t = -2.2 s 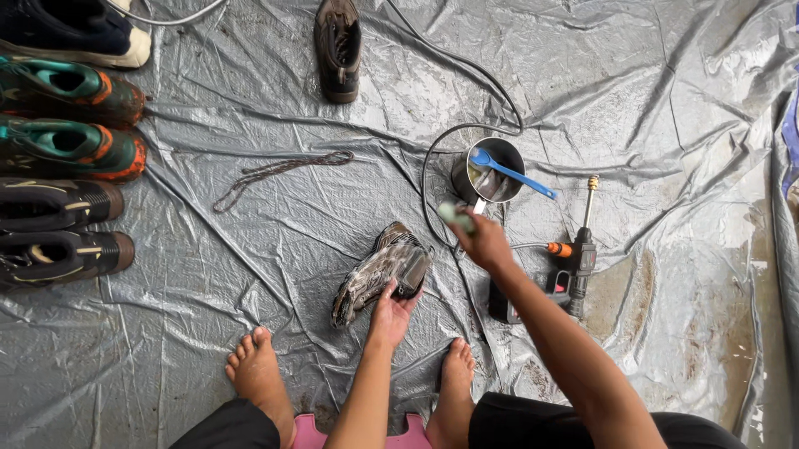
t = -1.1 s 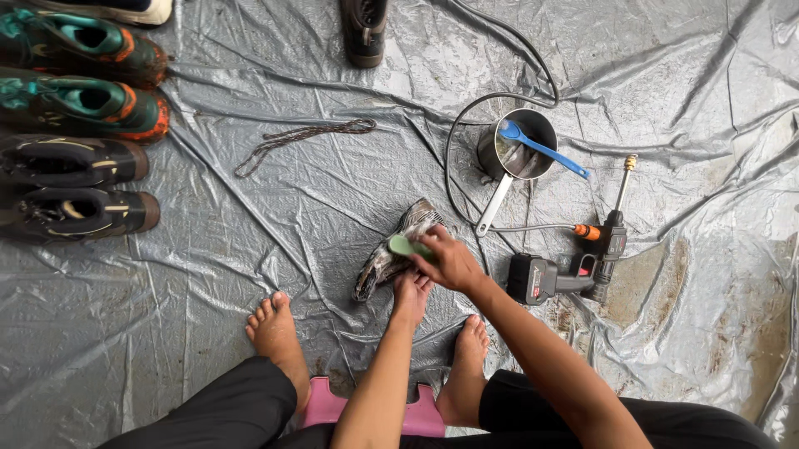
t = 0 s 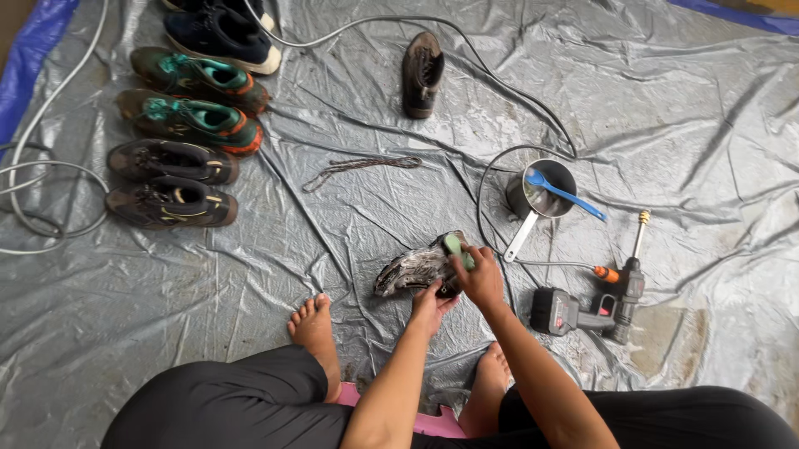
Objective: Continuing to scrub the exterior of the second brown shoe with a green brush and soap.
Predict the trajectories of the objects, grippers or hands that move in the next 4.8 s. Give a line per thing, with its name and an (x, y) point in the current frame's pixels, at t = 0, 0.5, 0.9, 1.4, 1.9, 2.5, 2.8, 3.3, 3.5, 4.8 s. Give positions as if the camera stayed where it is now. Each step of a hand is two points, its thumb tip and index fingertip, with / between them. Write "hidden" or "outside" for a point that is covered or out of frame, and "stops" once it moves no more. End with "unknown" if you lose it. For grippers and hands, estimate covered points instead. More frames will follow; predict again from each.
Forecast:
green scrub brush: (458, 249) (454, 243) (477, 243) (451, 246) (450, 242) (460, 238) (469, 239) (449, 251) (467, 246) (439, 259)
right hand: (450, 261)/(461, 250) (447, 256)/(455, 246) (470, 249)/(480, 245) (444, 259)/(452, 247) (443, 253)/(451, 244) (453, 246)/(461, 240) (462, 246)/(470, 239) (447, 264)/(455, 256) (462, 255)/(470, 252) (433, 272)/(440, 256)

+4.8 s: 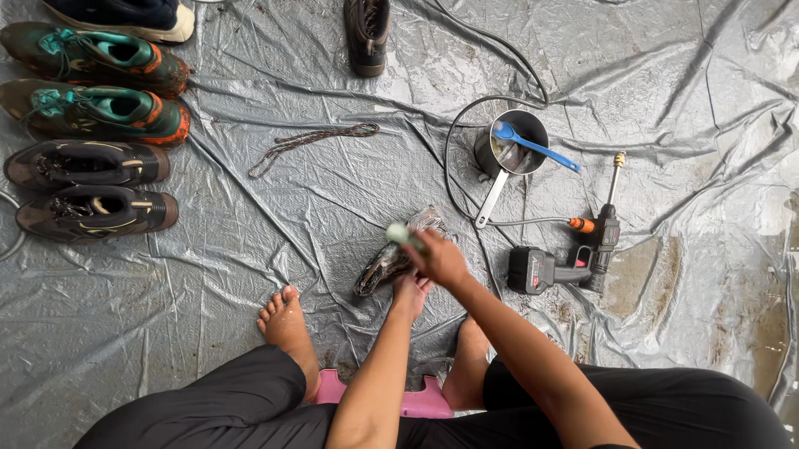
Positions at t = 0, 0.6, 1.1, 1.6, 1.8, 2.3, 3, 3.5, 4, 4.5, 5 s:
soapy brown shoe: (393, 258) (395, 255) (399, 245) (402, 241) (400, 240) (401, 240) stops
green scrub brush: (403, 237) (414, 248) (430, 240) (450, 231) (428, 252) (424, 255) (431, 257) (424, 258) (451, 225) (434, 234) (429, 253)
left hand: (421, 261)/(425, 257) (420, 253)/(427, 254) (422, 256)/(427, 256) (422, 251)/(427, 252) (416, 251)/(424, 251) (415, 251)/(422, 253) (418, 252)/(425, 253) (406, 241)/(427, 249) (411, 242)/(432, 250) (402, 246)/(430, 253) (405, 247)/(430, 251)
right hand: (399, 252)/(404, 233) (413, 263)/(419, 250) (426, 260)/(433, 244) (444, 246)/(452, 233) (428, 272)/(432, 256) (427, 276)/(430, 259) (431, 269)/(437, 254) (425, 277)/(429, 260) (446, 243)/(454, 231) (432, 252)/(437, 238) (432, 272)/(438, 258)

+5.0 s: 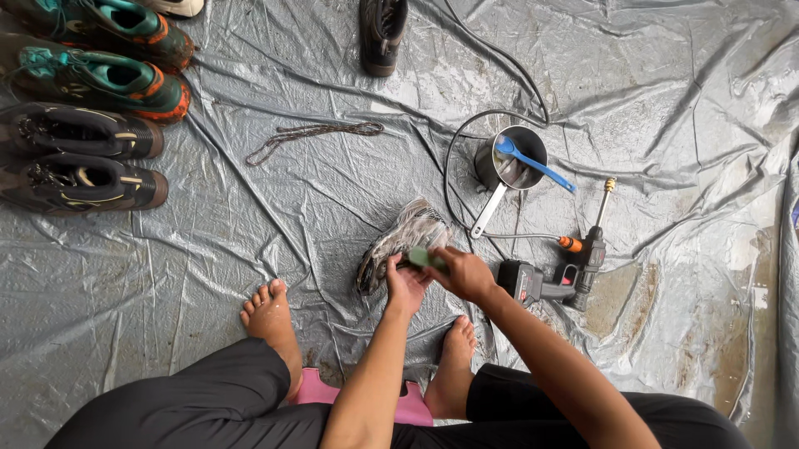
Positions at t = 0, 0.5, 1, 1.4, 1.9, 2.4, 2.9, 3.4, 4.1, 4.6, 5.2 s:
green scrub brush: (424, 258) (443, 233) (511, 153) (516, 151) (418, 223) (435, 218) (373, 241) (422, 216) (431, 209) (416, 213) (439, 206)
left hand: (400, 250)/(424, 257) (413, 251)/(424, 259) (425, 251)/(430, 258) (421, 260)/(424, 262) (389, 234)/(410, 250) (344, 242)/(391, 257) (342, 240)/(371, 248) (343, 243)/(385, 257) (349, 237)/(367, 245) stops
right hand: (426, 278)/(432, 264) (436, 251)/(444, 239) (501, 161)/(519, 150) (508, 158)/(517, 155) (417, 243)/(418, 225) (429, 228)/(437, 221) (406, 242)/(412, 230) (416, 228)/(423, 218) (425, 219)/(431, 215) (412, 230)/(415, 218) (430, 219)/(435, 211)

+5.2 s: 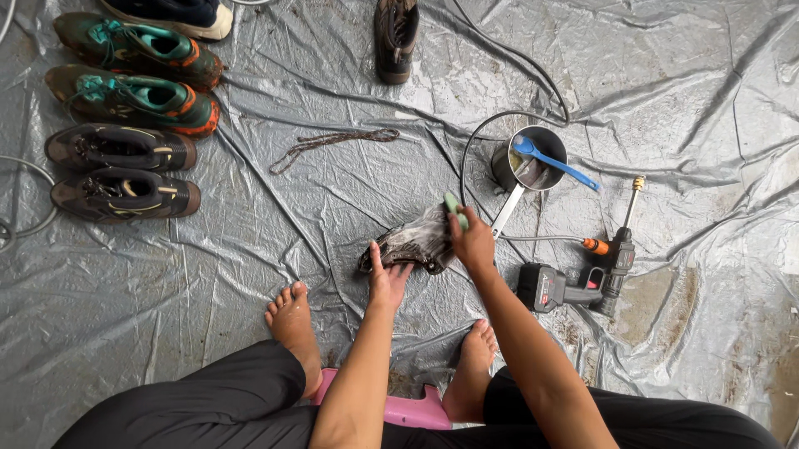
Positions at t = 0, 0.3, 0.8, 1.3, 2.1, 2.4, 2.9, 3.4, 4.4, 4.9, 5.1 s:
soapy brown shoe: (412, 244) (412, 242) (410, 242) (417, 243) (421, 238) (424, 240) (419, 235) (413, 235) (410, 223) stops
green scrub brush: (454, 210) (454, 214) (441, 234) (454, 240) (464, 242) (478, 240) (419, 234) (434, 224) (430, 203) (438, 204) (426, 201)
left hand: (371, 241)/(385, 250) (372, 239)/(386, 247) (372, 240)/(383, 251) (376, 240)/(385, 251) (380, 240)/(388, 249) (379, 239)/(388, 251) (384, 233)/(372, 259) (392, 236)/(378, 252) (404, 203)/(386, 214) (407, 208)/(391, 211) (409, 206)/(387, 203)
right hand: (445, 222)/(451, 215) (449, 227)/(455, 223) (438, 251)/(442, 240) (447, 258)/(453, 246) (454, 253)/(460, 248) (469, 249)/(479, 245) (412, 248)/(417, 235) (441, 240)/(440, 231) (429, 219)/(432, 211) (432, 213)/(435, 214) (423, 219)/(424, 216)

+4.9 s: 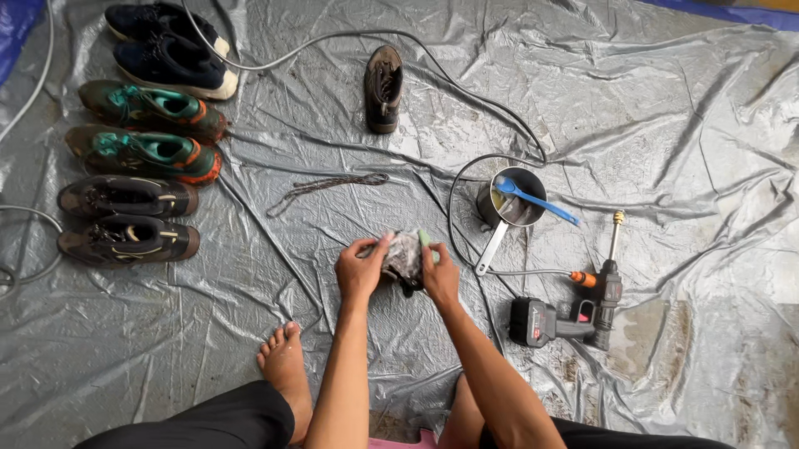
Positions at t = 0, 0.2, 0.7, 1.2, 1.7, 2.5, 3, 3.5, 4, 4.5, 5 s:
green scrub brush: (426, 242) (414, 239) (425, 243) (433, 249) (422, 231) (498, 198) (427, 228) (416, 245) (401, 256) (442, 245) (400, 265)
left hand: (395, 246)/(381, 250) (397, 244)/(377, 242) (391, 252)/(370, 249) (398, 254)/(376, 250) (390, 249)/(370, 249) (394, 249)/(364, 250) (390, 259)/(367, 270) (372, 269)/(377, 293) (379, 267)/(379, 291) (391, 269)/(382, 288) (388, 268)/(384, 291)
right hand: (420, 251)/(423, 252) (411, 256)/(413, 254) (419, 257)/(420, 253) (426, 252)/(429, 254) (420, 244)/(423, 243) (492, 209)/(499, 204) (430, 244)/(433, 233) (413, 261)/(417, 250) (401, 276)/(405, 265) (435, 261)/(444, 256) (400, 285)/(404, 273)

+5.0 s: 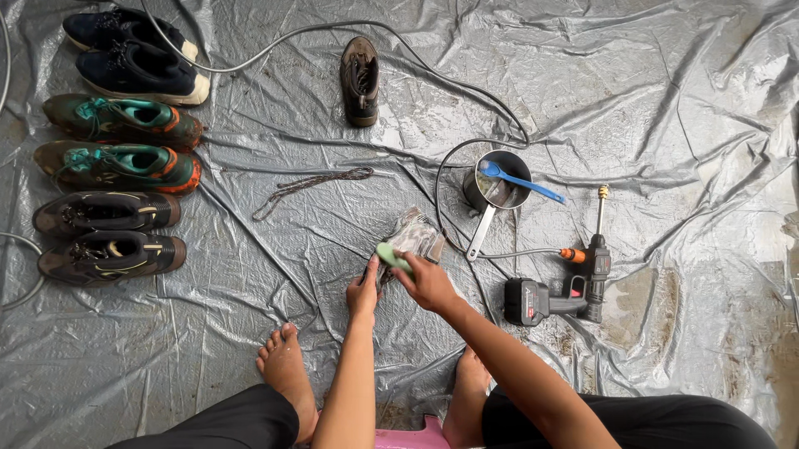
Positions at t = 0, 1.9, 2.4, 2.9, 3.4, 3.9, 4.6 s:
soapy brown shoe: (404, 247) (413, 247) (405, 254) (400, 254) (372, 273) (381, 269) (381, 261)
green scrub brush: (392, 258) (491, 184) (485, 188) (408, 256) (389, 257) (400, 248) (393, 237)
left hand: (380, 262)/(378, 285) (297, 331)/(284, 321) (385, 281)/(376, 291) (384, 271)/(382, 290) (363, 261)/(350, 296) (366, 252)/(364, 267) (357, 262)/(366, 267)
right hand: (393, 278)/(397, 266) (491, 196)/(497, 192) (483, 194)/(489, 190) (406, 278)/(412, 263) (394, 271)/(397, 263) (396, 259)/(402, 257) (388, 258)/(392, 255)

